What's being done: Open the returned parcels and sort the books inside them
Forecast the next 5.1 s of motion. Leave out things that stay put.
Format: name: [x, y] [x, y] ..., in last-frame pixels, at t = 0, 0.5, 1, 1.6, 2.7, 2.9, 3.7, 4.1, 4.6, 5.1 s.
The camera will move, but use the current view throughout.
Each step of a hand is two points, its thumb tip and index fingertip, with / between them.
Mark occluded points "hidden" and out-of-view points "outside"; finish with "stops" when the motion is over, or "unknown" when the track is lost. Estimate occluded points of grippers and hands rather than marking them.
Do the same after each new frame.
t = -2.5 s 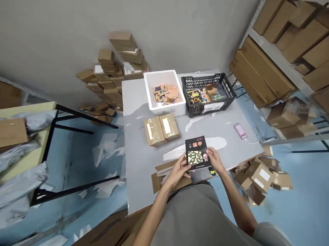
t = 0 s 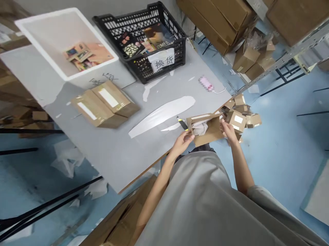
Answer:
opened cardboard box with paper filling: [207, 128] [235, 122] [234, 125] [234, 125] hidden hidden hidden hidden hidden hidden
taped cardboard parcel with white label: [94, 111] [94, 111] [94, 111] [94, 111] [94, 111] [94, 111] [94, 111] [91, 107] [93, 108] [132, 141]
left hand: [194, 136]/[193, 131] [236, 117]/[233, 120] [245, 112]/[243, 112] [223, 119]/[219, 121] outside [110, 245]/[119, 233] [100, 146]/[108, 147] [116, 114]/[101, 112] [113, 115]/[101, 117] [136, 160]/[125, 156]

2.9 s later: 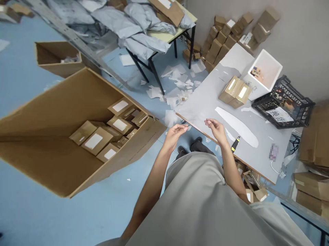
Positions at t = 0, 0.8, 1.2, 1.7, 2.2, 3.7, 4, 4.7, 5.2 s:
taped cardboard parcel with white label: [230, 90] [230, 90] [230, 88] [228, 89] [215, 113] [220, 138] [223, 133] [220, 131] [221, 128]
left hand: [189, 128]/[185, 129] [231, 103]/[224, 105] [232, 101]/[230, 93] [230, 99]/[226, 93] [206, 120]/[208, 113] unknown
right hand: [208, 120]/[205, 120] [239, 115]/[233, 117] [240, 114]/[233, 116] [237, 115]/[232, 117] [231, 125]/[230, 125] [230, 149]/[228, 145] [234, 143]/[232, 138] [230, 140]/[227, 144] [230, 139]/[225, 141]

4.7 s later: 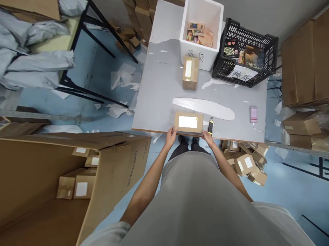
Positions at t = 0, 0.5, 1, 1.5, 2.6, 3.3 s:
taped cardboard parcel with white label: [188, 124] [184, 121] [182, 119] [184, 119] [178, 112] [177, 111]
left hand: [177, 127]/[177, 127] [171, 123]/[173, 123] [168, 119]/[170, 117] [167, 125]/[169, 120] [166, 119]/[166, 115] [166, 123]/[167, 119]
right hand: [201, 129]/[200, 133] [199, 128]/[196, 132] [202, 121]/[199, 123] [201, 122]/[198, 123] [192, 119]/[192, 118] [190, 123]/[189, 121]

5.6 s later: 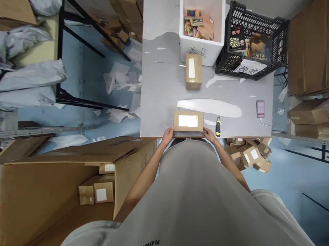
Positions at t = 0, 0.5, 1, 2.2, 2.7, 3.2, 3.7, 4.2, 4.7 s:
taped cardboard parcel with white label: [189, 122] [188, 120] [187, 118] [184, 120] [187, 120] [196, 120] [190, 119] [194, 119] [202, 119]
left hand: [173, 125]/[176, 128] [170, 120]/[174, 121] unknown
right hand: [202, 131]/[199, 128] [203, 122]/[201, 121] [202, 119]/[200, 117] [197, 122]/[196, 118] [193, 126]/[194, 118] [203, 118]/[204, 116] [192, 122]/[193, 116] [200, 122]/[201, 115] [214, 119]/[213, 116]

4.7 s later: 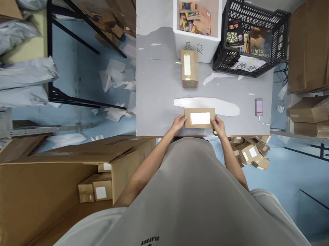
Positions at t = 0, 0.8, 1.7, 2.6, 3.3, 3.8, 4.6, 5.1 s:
taped cardboard parcel with white label: [199, 118] [181, 121] [189, 120] [165, 121] [182, 120] stops
left hand: [188, 116]/[187, 117] [165, 117]/[166, 117] [180, 124]/[182, 119] [156, 119]/[158, 119] [169, 118]/[167, 116] [167, 112]/[166, 113] [183, 93]/[176, 85] [194, 91]/[192, 83]
right hand: [211, 118]/[210, 115] [194, 120]/[195, 118] [203, 118]/[202, 120] [160, 133]/[161, 129] [196, 120]/[194, 123] [197, 113]/[195, 116] [193, 90]/[197, 88] [193, 86]/[194, 83]

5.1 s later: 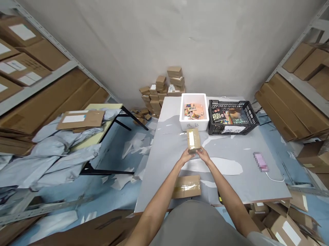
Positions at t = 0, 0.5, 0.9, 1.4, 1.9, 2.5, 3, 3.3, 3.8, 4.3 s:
taped cardboard parcel with white label: [194, 141] [203, 135] stops
yellow and black utility knife: [220, 196] [220, 196] [222, 188] [208, 190] [183, 189] [160, 198] [158, 198] [156, 198] [159, 198] [186, 191]
left hand: [196, 155]/[195, 148] [203, 157]/[198, 148] [175, 178]/[169, 173] [184, 189]/[173, 175] [181, 196]/[175, 176] [178, 198]/[180, 181] [179, 198]/[180, 180] [179, 198]/[180, 180] [177, 197]/[180, 180] [180, 192]/[179, 179]
right hand: [195, 150]/[196, 147] [211, 156]/[214, 152] [221, 186]/[225, 184] [215, 182]/[217, 181] [201, 179]/[206, 184] [182, 192]/[186, 188] [180, 193]/[186, 188] [179, 193]/[185, 189] [183, 188]/[185, 188] [201, 183]/[202, 184]

